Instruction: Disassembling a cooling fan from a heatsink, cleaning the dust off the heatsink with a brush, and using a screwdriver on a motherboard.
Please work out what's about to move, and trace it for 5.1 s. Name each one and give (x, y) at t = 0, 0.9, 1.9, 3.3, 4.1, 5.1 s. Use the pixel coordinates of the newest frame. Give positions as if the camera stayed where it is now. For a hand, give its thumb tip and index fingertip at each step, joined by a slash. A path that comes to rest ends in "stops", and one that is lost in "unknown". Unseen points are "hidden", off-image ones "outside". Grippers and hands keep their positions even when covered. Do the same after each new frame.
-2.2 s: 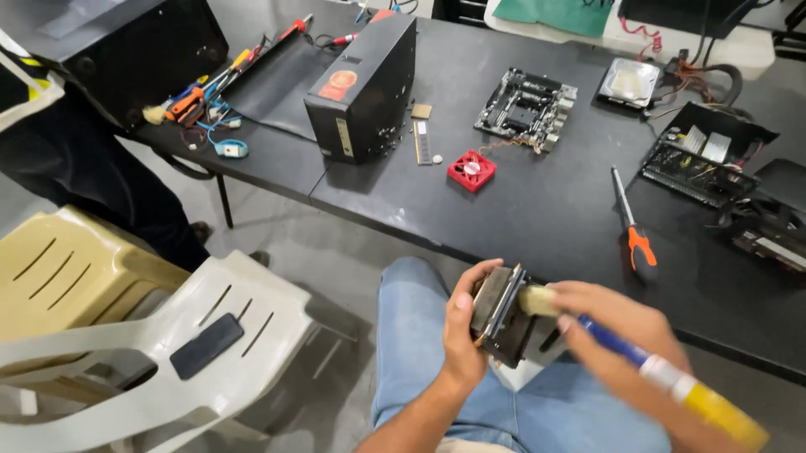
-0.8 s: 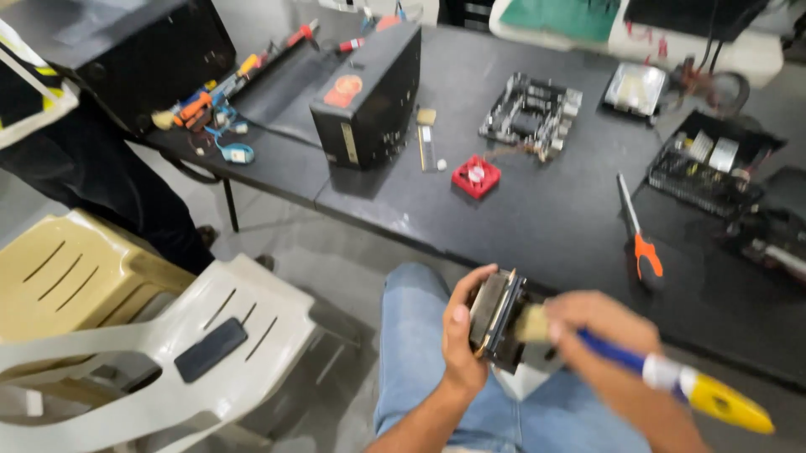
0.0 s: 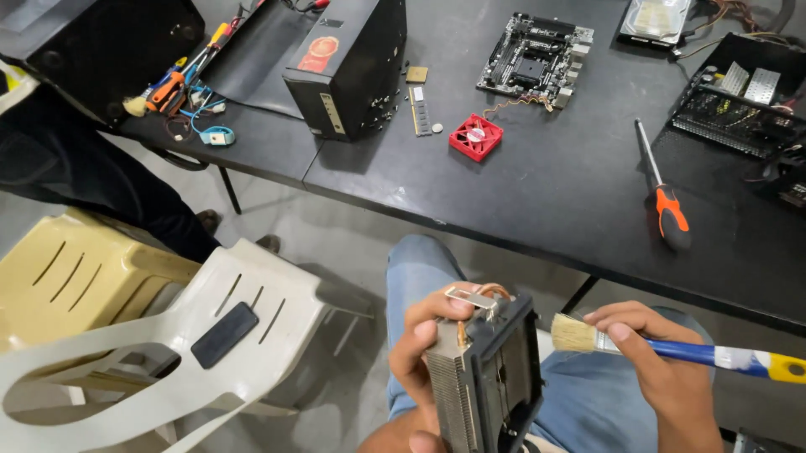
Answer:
metal finned heatsink: (485, 375) (542, 350) (550, 346) (545, 331) (550, 333) (545, 322)
blue and yellow paintbrush: (683, 352) (710, 451) (722, 419) (676, 392) (675, 424) (628, 410)
left hand: (413, 428)/(431, 329) (497, 353)/(548, 297) (519, 342)/(561, 297) (521, 329)/(556, 288) (526, 328)/(560, 289) (517, 311)/(550, 276)
right hand: (611, 323)/(599, 336) (615, 410)/(581, 393) (638, 394)/(600, 367) (575, 371)/(582, 363) (568, 385)/(562, 380) (548, 395)/(578, 395)

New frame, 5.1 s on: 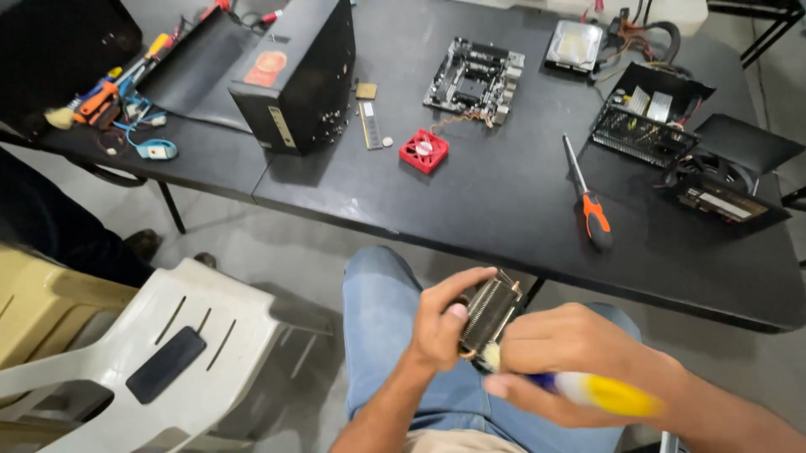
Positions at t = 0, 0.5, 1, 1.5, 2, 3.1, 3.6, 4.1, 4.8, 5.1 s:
metal finned heatsink: (489, 315) (460, 300) (448, 297) (441, 289) (445, 287) (457, 287) (455, 286) (458, 293) (445, 285) (446, 287)
blue and yellow paintbrush: (558, 383) (541, 373) (530, 354) (523, 316) (523, 306) (510, 329) (529, 314) (551, 282) (555, 293) (554, 299)
left hand: (463, 305)/(492, 272) (428, 278)/(468, 256) (416, 271)/(460, 250) (413, 266)/(451, 239) (416, 265)/(451, 240) (427, 264)/(462, 241) (425, 268)/(458, 246) (423, 267)/(456, 246) (407, 272)/(432, 241) (403, 273)/(430, 241)
right hand: (490, 377)/(517, 375) (477, 369)/(488, 353) (473, 336)/(484, 333) (473, 300)/(482, 312) (480, 291)/(486, 299) (455, 327)/(462, 339) (461, 310)/(470, 322) (482, 280)/(486, 292) (480, 294)/(477, 288) (484, 281)/(482, 284)

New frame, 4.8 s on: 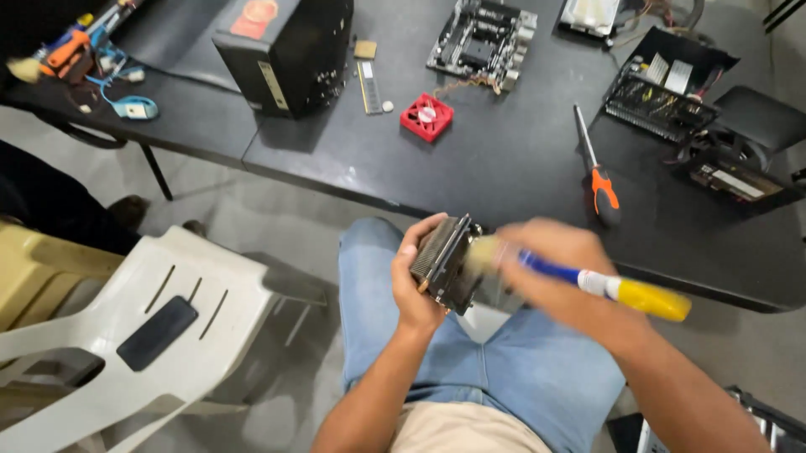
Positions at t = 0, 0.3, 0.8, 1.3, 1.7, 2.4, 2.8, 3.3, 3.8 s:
metal finned heatsink: (450, 263) (452, 265) (452, 263) (454, 268) (453, 267) (458, 248) (472, 259) (467, 260) (465, 264)
blue and yellow paintbrush: (572, 276) (569, 282) (551, 302) (566, 312) (537, 313) (578, 259) (555, 259) (617, 318) (615, 302)
left hand: (411, 248)/(438, 216) (407, 250)/(436, 216) (418, 249)/(443, 218) (416, 251)/(444, 221) (419, 253)/(443, 224) (441, 253)/(445, 214) (469, 253)/(422, 210) (476, 246)/(457, 242) (472, 245)/(453, 247)
right hand: (491, 275)/(487, 268) (494, 261)/(493, 264) (486, 275)/(478, 255) (496, 285)/(486, 272) (496, 263)/(490, 251) (526, 259)/(513, 282) (511, 249)/(492, 254) (547, 275)/(534, 258) (544, 290)/(537, 271)

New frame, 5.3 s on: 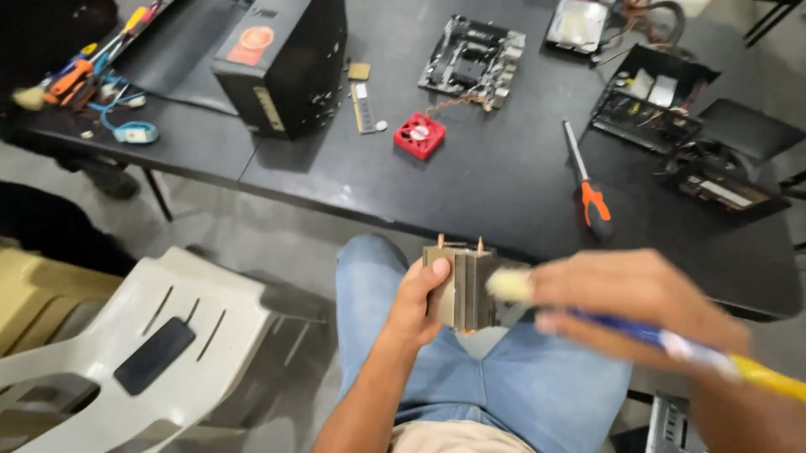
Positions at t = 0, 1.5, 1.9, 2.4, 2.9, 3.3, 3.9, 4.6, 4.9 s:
metal finned heatsink: (460, 287) (452, 280) (464, 259) (475, 209) (486, 211) (483, 192) (461, 180) (397, 33) (388, 31)
blue and yellow paintbrush: (642, 333) (565, 303) (573, 332) (590, 242) (612, 201) (589, 168) (568, 187) (591, 187) (590, 184)
left hand: (445, 260)/(473, 255) (433, 244)/(450, 225) (445, 242)/(446, 218) (448, 199)/(447, 182) (440, 189)/(473, 194) (452, 185)/(478, 185) (415, 172)/(462, 175) (368, 33)/(372, 42) (358, 20)/(351, 43)
right hand: (538, 319)/(534, 297) (508, 277)/(499, 244) (495, 318)/(480, 314) (517, 254)/(503, 247) (529, 251)/(515, 241) (523, 226)/(510, 218) (528, 217)/(523, 213) (545, 207)/(537, 204) (544, 210)/(534, 207)

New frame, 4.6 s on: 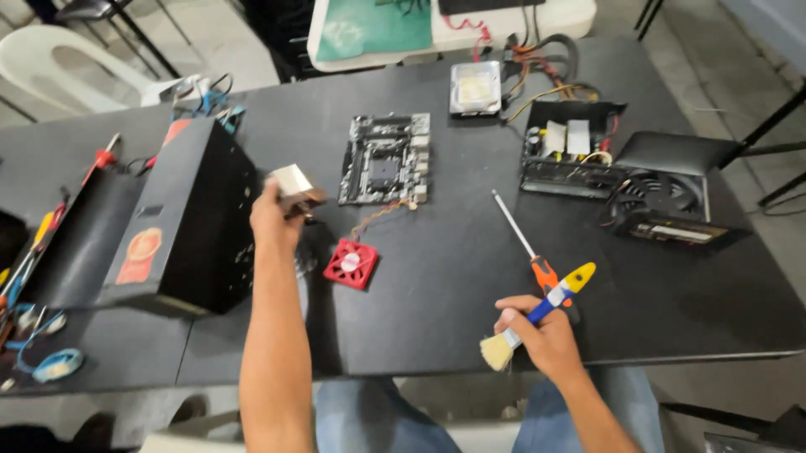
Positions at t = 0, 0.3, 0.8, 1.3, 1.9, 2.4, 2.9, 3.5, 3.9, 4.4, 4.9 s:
metal finned heatsink: (295, 191) (294, 177) (294, 166) stops
blue and yellow paintbrush: (539, 313) (536, 305) (538, 302) (545, 307) (551, 312) (617, 313) (589, 274) stops
black motherboard: (385, 160) (385, 160) (385, 160) (392, 160) (394, 148) (456, 293) (461, 282) (463, 289) (460, 292) stops
orange and black screwdriver: (534, 259) (534, 259) (534, 259) (534, 259) (534, 259) (534, 259) (534, 259) (600, 205) (477, 206) (461, 196) (445, 208)
left hand: (276, 181)/(284, 185) (266, 163)/(270, 180) (318, 141)/(299, 144) (367, 167)/(338, 172) (354, 144)/(336, 147) (424, 250)/(408, 246) (432, 251)/(420, 248) (457, 225)/(474, 211) (467, 252)/(481, 247) (461, 253)/(477, 252) (456, 260)/(472, 257)
right hand: (507, 314)/(498, 309) (508, 315)/(498, 312) (510, 318)/(499, 316) (511, 318)/(500, 316) (519, 307)/(508, 307) (604, 304)/(613, 313) (574, 319)/(591, 284) (639, 171)/(636, 163) (470, 162)/(476, 151) (450, 150)/(462, 145) (444, 175)/(457, 158)

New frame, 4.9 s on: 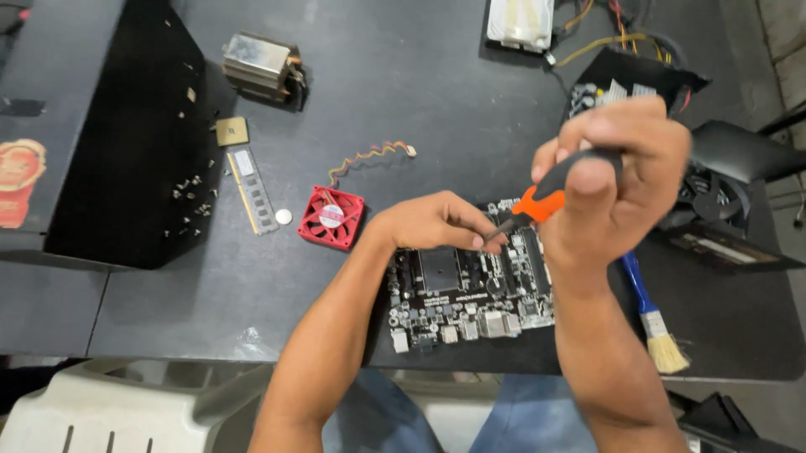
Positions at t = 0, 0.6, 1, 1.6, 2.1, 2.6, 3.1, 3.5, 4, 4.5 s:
orange and black screwdriver: (534, 208) (531, 209) (540, 196) (554, 166) (552, 168) (555, 146) (600, 163) (579, 183) (547, 166) (567, 200)
left hand: (481, 244)/(500, 244) (497, 242)/(520, 232) (502, 231)/(510, 234) (512, 243)/(506, 209) (482, 235)/(475, 230) (498, 243)/(489, 224) (467, 238)/(454, 242) (472, 239)/(476, 238) (502, 266)/(508, 272) (494, 273)/(502, 276)
right hand: (593, 177)/(589, 138) (626, 162)/(584, 132) (573, 145)/(570, 124) (520, 161)/(561, 121) (516, 162)/(579, 82) (538, 136)/(573, 88) (630, 94)/(669, 64) (599, 114)/(630, 83) (527, 159)/(551, 132) (527, 176)/(571, 169)

